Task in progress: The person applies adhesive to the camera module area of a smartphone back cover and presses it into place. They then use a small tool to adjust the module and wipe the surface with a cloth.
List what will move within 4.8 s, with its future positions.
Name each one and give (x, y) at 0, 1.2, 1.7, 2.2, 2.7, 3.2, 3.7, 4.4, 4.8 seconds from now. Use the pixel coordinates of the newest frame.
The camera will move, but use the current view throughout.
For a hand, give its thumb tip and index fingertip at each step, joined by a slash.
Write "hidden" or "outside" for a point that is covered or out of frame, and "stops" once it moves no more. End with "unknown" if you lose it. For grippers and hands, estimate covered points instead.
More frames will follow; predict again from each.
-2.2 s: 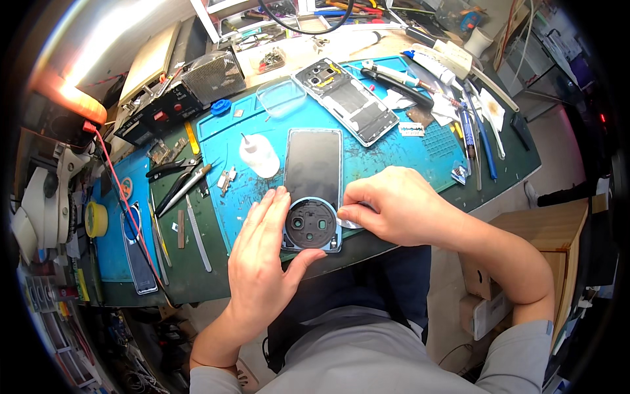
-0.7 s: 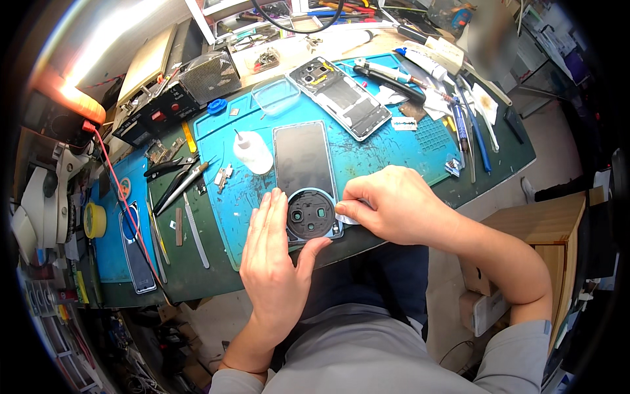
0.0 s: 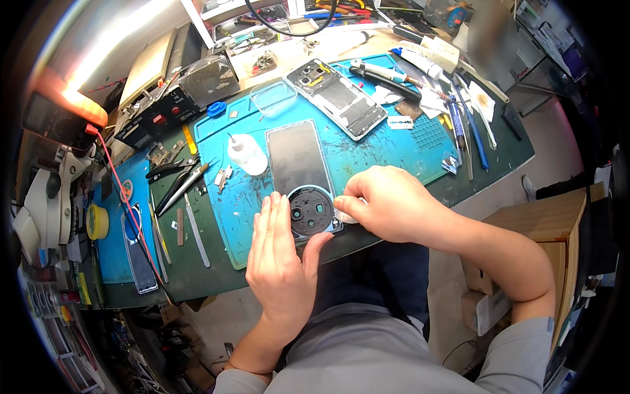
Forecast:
blue phone back cover with round camera module: (301, 178) (326, 183) (365, 224) (332, 211) (316, 200) (311, 195) (307, 199) (345, 211) (345, 211)
small translucent needle-tip bottle: (248, 155) (248, 155) (248, 155) (248, 155) (248, 155) (248, 155) (248, 155) (325, 186) (332, 183)
metal pry blade with blue and black handle: (345, 217) (368, 191) (362, 183) (379, 185) (377, 193) (376, 193) (375, 192) (363, 190) (359, 190)
left hand: (328, 235)/(283, 200) (319, 250)/(305, 212) (341, 263)/(357, 257) (331, 234)/(307, 180) (329, 240)/(305, 180) (330, 241)/(306, 178) (331, 241)/(307, 177) (319, 206)/(330, 164) (320, 201)/(332, 163)
right hand: (338, 205)/(358, 213) (364, 175)/(371, 182) (356, 167)/(353, 179) (386, 175)/(392, 177) (371, 184)/(384, 184) (369, 184)/(379, 184) (367, 183)/(379, 184) (359, 178)/(373, 182) (357, 178)/(370, 181)

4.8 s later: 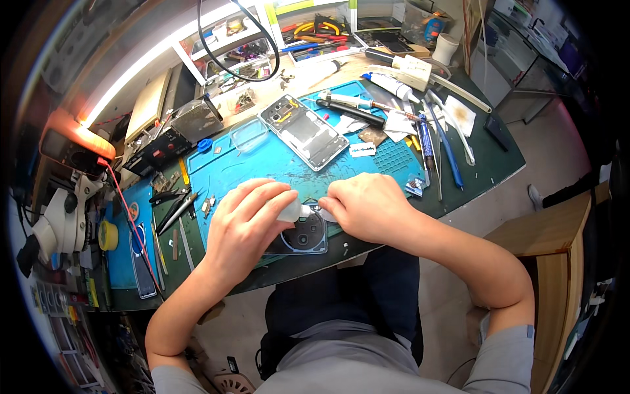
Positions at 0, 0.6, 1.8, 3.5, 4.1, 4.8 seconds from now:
blue phone back cover with round camera module: (279, 240) (279, 240) hidden (252, 226) (253, 229) (250, 232)
small translucent needle-tip bottle: (289, 211) (247, 176) stops
metal pry blade with blue and black handle: (328, 215) (326, 214) (339, 226) (340, 220) (335, 217) (344, 219)
left hand: (287, 226)/(291, 193) (253, 187)/(243, 153) unknown
right hand: (324, 204)/(340, 206) (326, 206)/(342, 207) (331, 219)/(343, 216) (331, 210)/(348, 210) (326, 207)/(343, 209) (338, 213)/(355, 222)

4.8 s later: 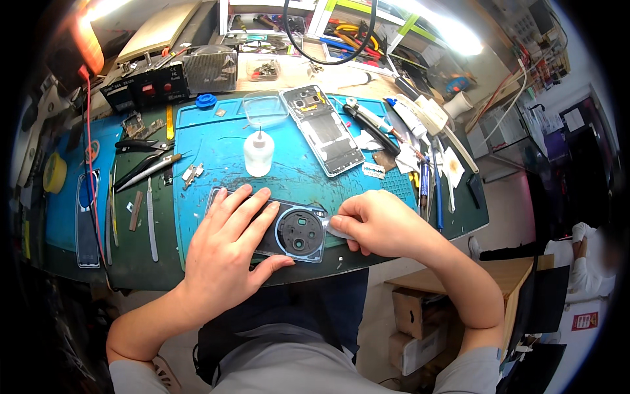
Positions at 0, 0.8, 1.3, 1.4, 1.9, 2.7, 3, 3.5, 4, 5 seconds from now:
blue phone back cover with round camera module: (271, 230) (273, 233) hidden hidden hidden (273, 231) (273, 230) (273, 231) (278, 213) (288, 222)
metal pry blade with blue and black handle: (338, 230) (338, 233) (339, 239) (338, 238) (340, 240) (340, 249) (339, 253) (333, 260) (358, 201) (379, 217)
right hand: (334, 223)/(346, 236) (331, 222)/(339, 231) (333, 229)/(347, 237) (333, 230)/(347, 239) (333, 232)/(349, 241) (329, 236)/(346, 258) (328, 239)/(344, 258) (322, 246)/(340, 268) (360, 204)/(371, 199) (322, 230)/(346, 223)

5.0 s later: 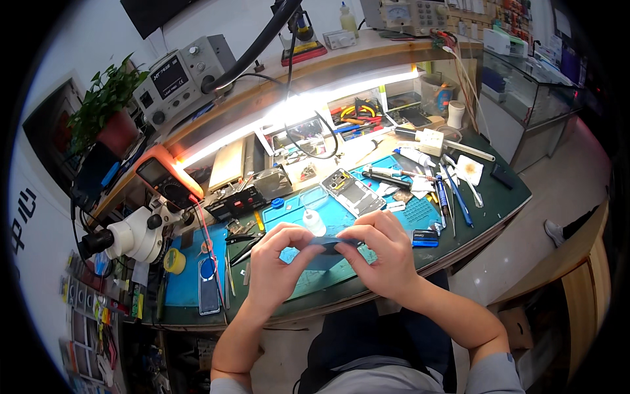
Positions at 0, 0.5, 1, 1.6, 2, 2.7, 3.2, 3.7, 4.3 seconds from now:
blue phone back cover with round camera module: (323, 246) (321, 249) (328, 279) (328, 274) (328, 273) (325, 271) (328, 271) (326, 263) (322, 268)
left hand: (318, 249)/(311, 237) (315, 255)/(307, 244) (313, 302)/(316, 300) (317, 294)/(317, 291) (313, 293)/(316, 289) (313, 293)/(317, 287) (313, 292)/(316, 288) (306, 283)/(308, 277) (304, 286)/(307, 281)
right hand: (342, 246)/(347, 236) (338, 252)/(344, 244) (346, 303)/(345, 299) (344, 297)/(347, 291) (347, 296)/(348, 288) (343, 295)/(346, 289) (343, 293)/(345, 287) (349, 287)/(340, 282) (351, 289)/(345, 280)

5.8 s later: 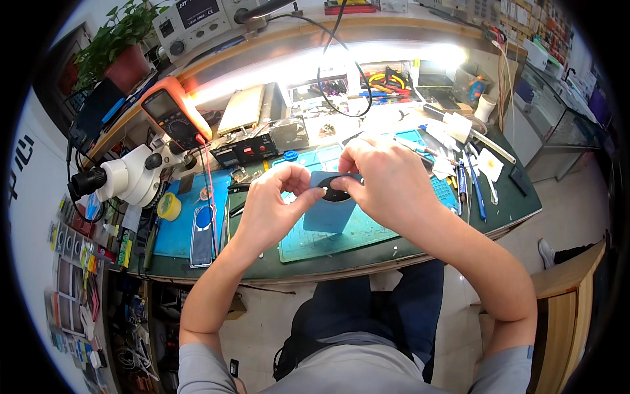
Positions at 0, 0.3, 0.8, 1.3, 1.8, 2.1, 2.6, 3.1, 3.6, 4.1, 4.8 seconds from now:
blue phone back cover with round camera module: (329, 202) (329, 201) (330, 202) (329, 202) (329, 203) (330, 202) (333, 201) (335, 201) (333, 201) (330, 205) (343, 206)
left hand: (319, 195)/(311, 185) (319, 199)/(309, 189) (322, 194)/(309, 188) (322, 196)/(308, 191) (323, 195)/(309, 193) (325, 197)/(310, 192) (328, 197)/(315, 193) (331, 197)/(316, 192) (331, 198)/(316, 191) (317, 204)/(297, 194) (326, 195)/(321, 187)
right hand: (341, 184)/(352, 171) (340, 182)/(351, 169) (341, 182)/(351, 170) (343, 181)/(348, 168) (342, 181)/(345, 169) (347, 185)/(345, 166) (351, 184)/(349, 164) (354, 186)/(351, 166) (350, 186)/(347, 166) (344, 192)/(336, 181) (347, 195)/(351, 181)

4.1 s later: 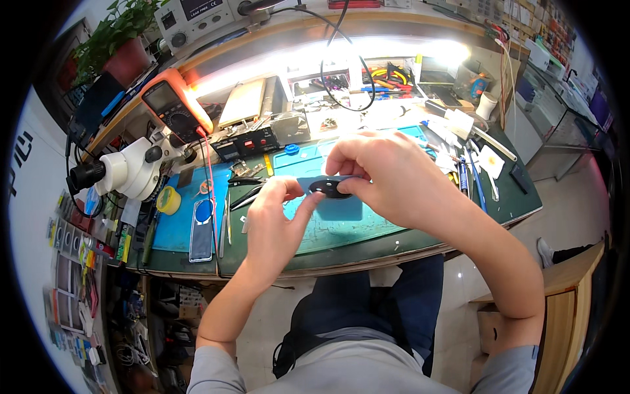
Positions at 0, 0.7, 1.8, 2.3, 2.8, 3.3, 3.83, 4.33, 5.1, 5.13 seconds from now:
blue phone back cover with round camera module: (334, 198) (347, 199) (356, 195) (355, 195) (356, 192) (355, 192) (356, 192) (357, 191) (352, 187) (353, 188)
left hand: (320, 197)/(300, 187) (330, 187)/(325, 179) (338, 181)/(334, 170) (342, 180)/(336, 169) (345, 173)/(340, 161) (345, 173)/(340, 162) (349, 175)/(346, 162) stops
right hand: (348, 184)/(341, 173) (351, 188)/(355, 174) (364, 180)/(364, 171) (369, 182)/(364, 175) (367, 177)/(364, 166) (366, 180)/(365, 168) (360, 182)/(366, 170) stops

